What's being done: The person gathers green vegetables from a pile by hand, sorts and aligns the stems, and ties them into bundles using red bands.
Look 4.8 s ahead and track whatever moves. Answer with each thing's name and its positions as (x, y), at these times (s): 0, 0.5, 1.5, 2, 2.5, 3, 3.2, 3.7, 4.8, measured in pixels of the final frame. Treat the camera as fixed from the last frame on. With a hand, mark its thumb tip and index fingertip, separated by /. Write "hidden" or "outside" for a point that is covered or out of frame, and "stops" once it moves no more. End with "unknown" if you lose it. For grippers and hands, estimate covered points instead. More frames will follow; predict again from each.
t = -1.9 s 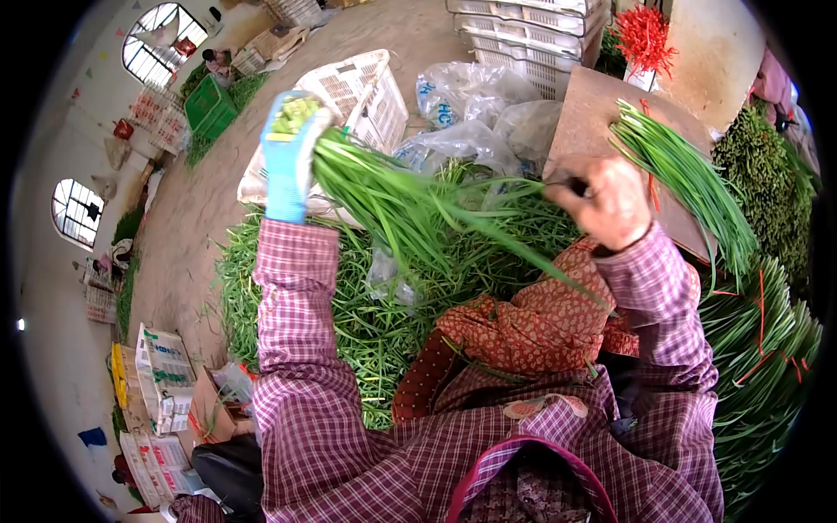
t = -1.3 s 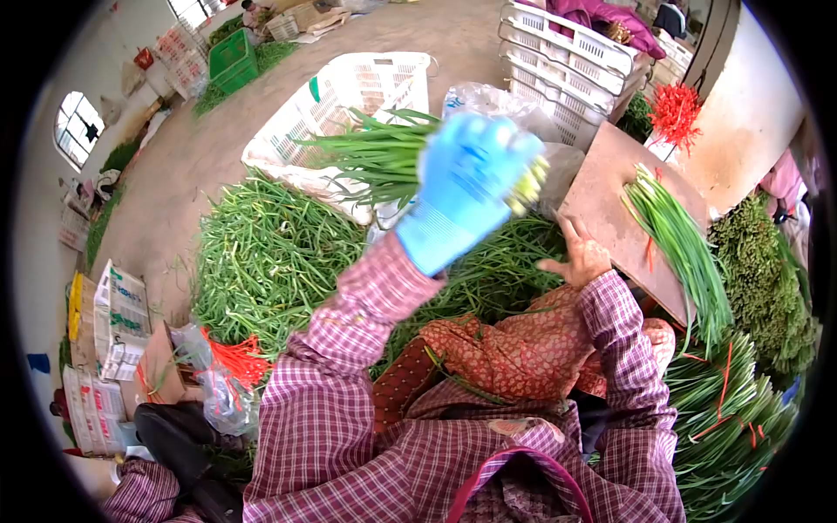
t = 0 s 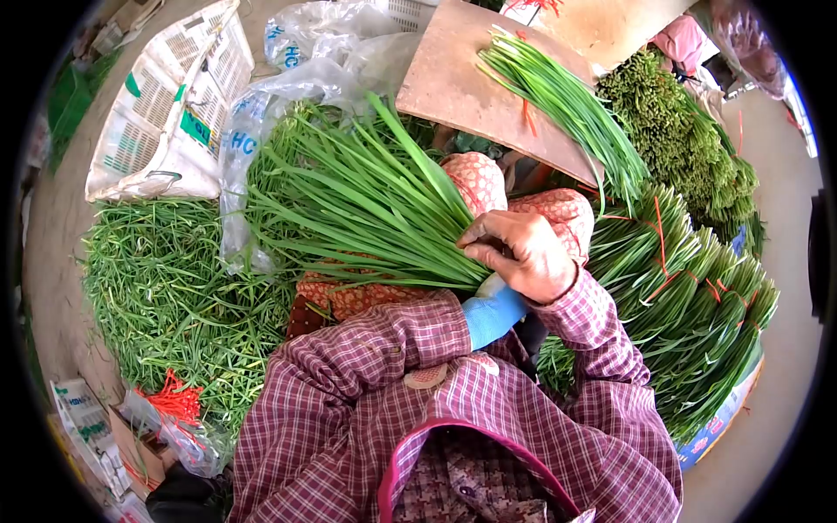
bunch of green chives: (386, 216) (390, 221) (391, 225) (414, 226) (401, 227) (393, 226) (392, 226) (395, 224) (370, 184)
left hand: (511, 304)/(508, 295) (506, 320)/(506, 314) (518, 305)/(522, 295) (529, 290)/(519, 286) (523, 291)/(521, 284) (517, 304)/(529, 282) (518, 302)/(530, 278) (526, 291)/(527, 272) (514, 289)/(505, 277)
right hand: (472, 253)/(472, 243) (462, 259)/(471, 244) (410, 190)/(411, 182) (513, 133)/(511, 135) (515, 109)/(505, 92) (461, 236)/(456, 222) (468, 241)/(468, 228) (491, 248)/(492, 242) (346, 244)/(349, 232)

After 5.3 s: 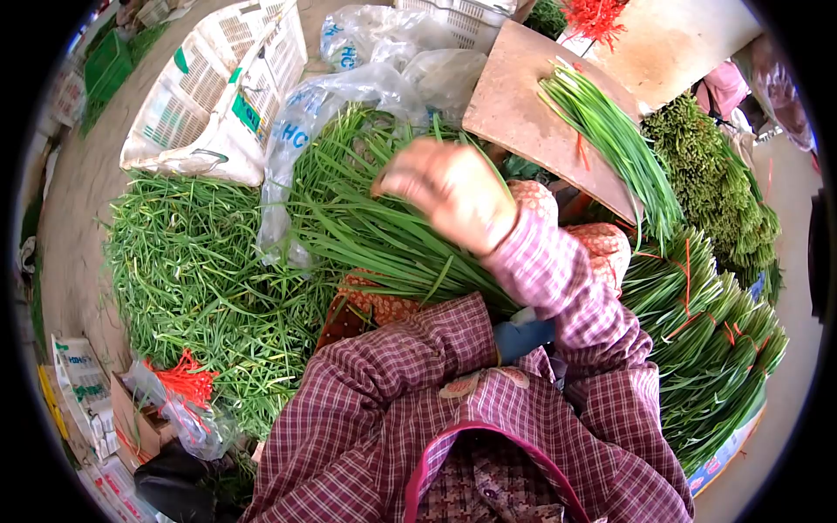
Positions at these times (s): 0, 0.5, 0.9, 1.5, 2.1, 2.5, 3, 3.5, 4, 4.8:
bunch of green chives: (405, 242) (436, 231) (429, 235) (426, 240) (426, 242) (424, 242) (437, 234) (441, 234) (463, 240) (353, 212)
single green chive stalk: hidden hidden hidden hidden hidden hidden (450, 101) (491, 101) (583, 98) (384, 88)
left hand: (548, 316)/(540, 307) (545, 321)/(542, 307) (546, 325)/(547, 315) (546, 336)/(541, 326) (553, 330)/(542, 320) (540, 293)/(530, 302) (547, 327)/(545, 311) (555, 322)/(550, 314) (561, 262)/(573, 253) (264, 163)/(248, 130)
right hand: (391, 185)/(389, 186) (423, 121)/(446, 124) (417, 126)/(429, 121) (369, 130)/(395, 118) (372, 147)/(391, 142) (380, 109)/(390, 102) (417, 22)/(418, 25) outside unknown

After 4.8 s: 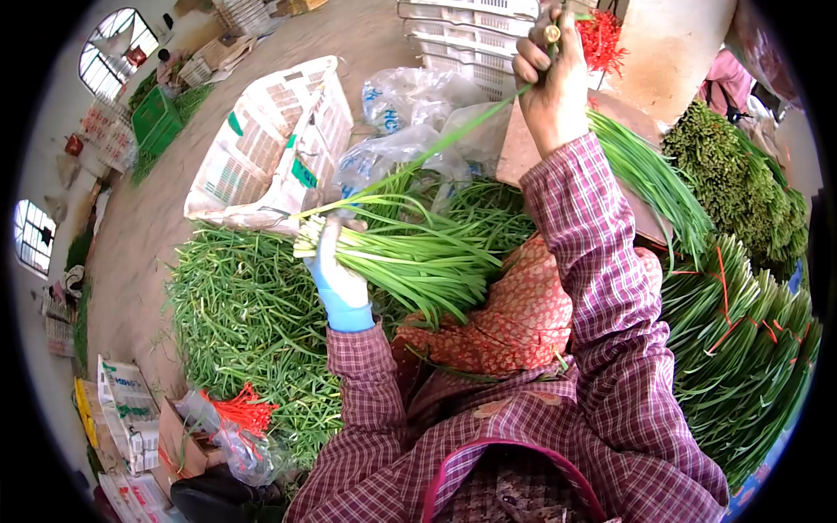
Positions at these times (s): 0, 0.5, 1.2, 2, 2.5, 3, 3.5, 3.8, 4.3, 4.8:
bunch of green chives: (405, 259) (363, 252) (340, 252) (351, 254) (348, 250) (354, 220) (314, 172) (344, 138) (681, 76) (629, 153)
single green chive stalk: (418, 160) (384, 187) hidden hidden hidden hidden hidden hidden hidden hidden
left hand: (331, 220)/(314, 194) (256, 201)/(275, 194) (172, 200)/(172, 193) (148, 178)/(146, 172) (157, 162)/(155, 175) (204, 140)/(221, 144) (174, 145)/(185, 142) (256, 50)/(244, 38) outside (554, 98)/(558, 93)
right hand: (570, 17)/(555, 14) (507, 120)/(498, 125) (528, 194)/(531, 186) (540, 217)/(536, 226) (464, 249)/(475, 233) (516, 184)/(490, 190) (550, 188)/(547, 167) (440, 207)/(484, 82) (669, 75)/(714, 31) (622, 160)/(628, 120)

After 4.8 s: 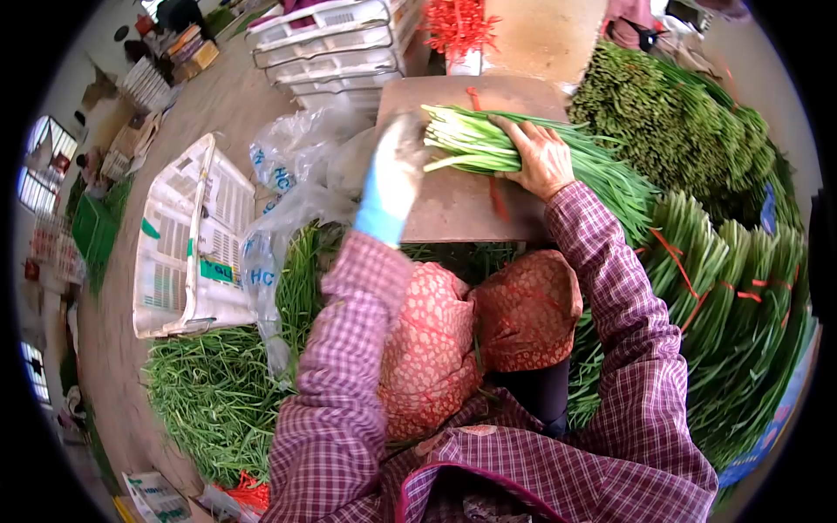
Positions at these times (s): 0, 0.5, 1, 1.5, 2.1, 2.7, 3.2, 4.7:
bunch of green chives: (517, 146) (510, 149) (523, 169) stops
bunch of untrimmed green chives: (301, 268) (301, 268) (301, 268) (301, 268) (301, 268) (299, 270) (304, 277) (192, 378)
clear plastic bag with blue lettering: (290, 220) (290, 220) (290, 220) (278, 231) stops
left hand: (401, 121)/(408, 111) (272, 300)/(274, 296) (302, 273)/(285, 274) (273, 258)/(270, 268) (289, 284)/(283, 285) (322, 268)/(292, 258) (315, 299)/(304, 293) (215, 398)/(219, 370)
right hand: (505, 163)/(496, 113) (478, 199)/(479, 135) (335, 274)/(329, 249) (330, 263)/(325, 247) (332, 263)/(326, 250) (337, 262)/(327, 249) (330, 255)/(326, 248) (271, 277)/(277, 246)

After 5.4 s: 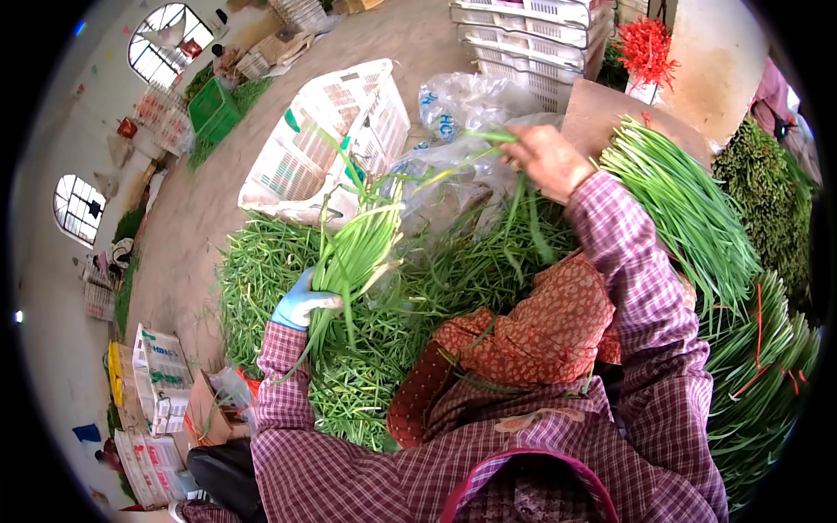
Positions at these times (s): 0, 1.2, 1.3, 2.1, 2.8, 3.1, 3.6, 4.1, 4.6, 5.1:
bunch of untrimmed green chives: (351, 259) (388, 264) (374, 268) (379, 258) (374, 243) (366, 251) (362, 261) (375, 259) (377, 261) (379, 250)
left hand: (340, 300)/(349, 273) (378, 307)/(380, 277) (368, 310)/(371, 280) (377, 289)/(366, 262) (380, 259)/(389, 250) (367, 268)/(386, 253) (356, 276)/(380, 248) (369, 277)/(396, 249) (376, 270)/(393, 252) (387, 263)/(385, 246)
right hand: (497, 150)/(493, 145) (461, 166)/(476, 163) (499, 137)/(517, 140) (462, 180)/(456, 175) (397, 223)/(419, 223) (442, 196)/(459, 196) (451, 196)/(463, 188) (402, 226)/(417, 219) (408, 226)/(416, 215) (403, 226)/(432, 213)

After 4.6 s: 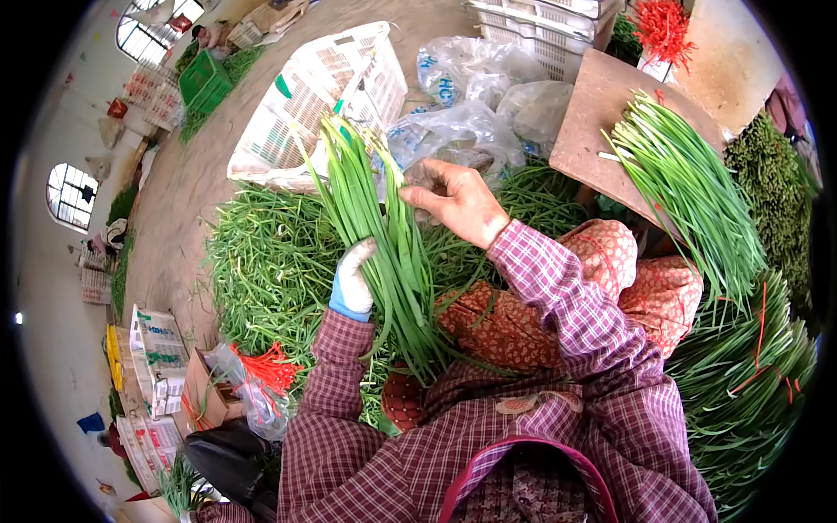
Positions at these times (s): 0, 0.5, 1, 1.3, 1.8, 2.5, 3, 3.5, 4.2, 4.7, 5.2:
bunch of untrimmed green chives: (370, 235) (372, 224) (371, 220) (377, 214) (361, 235) (353, 243) (353, 242) (356, 243) (359, 246) (352, 240) (374, 239)
left hand: (370, 243)/(388, 223) (382, 236)/(380, 217) (397, 234)/(374, 210) (407, 237)/(379, 212) (366, 250)/(369, 237) (357, 257)/(370, 248) (352, 255)/(369, 248) (351, 253)/(375, 249) (363, 257)/(384, 256) (367, 265)/(371, 234) (383, 254)/(395, 237)
right hand: (405, 196)/(414, 184) (400, 196)/(432, 181) (418, 187)/(432, 181) (424, 194)/(434, 187) (421, 190)/(431, 175) (453, 161)/(460, 150) (409, 186)/(404, 175) (390, 227)/(386, 210) (400, 197)/(407, 179) (510, 71)/(511, 69) (398, 151)/(394, 146)

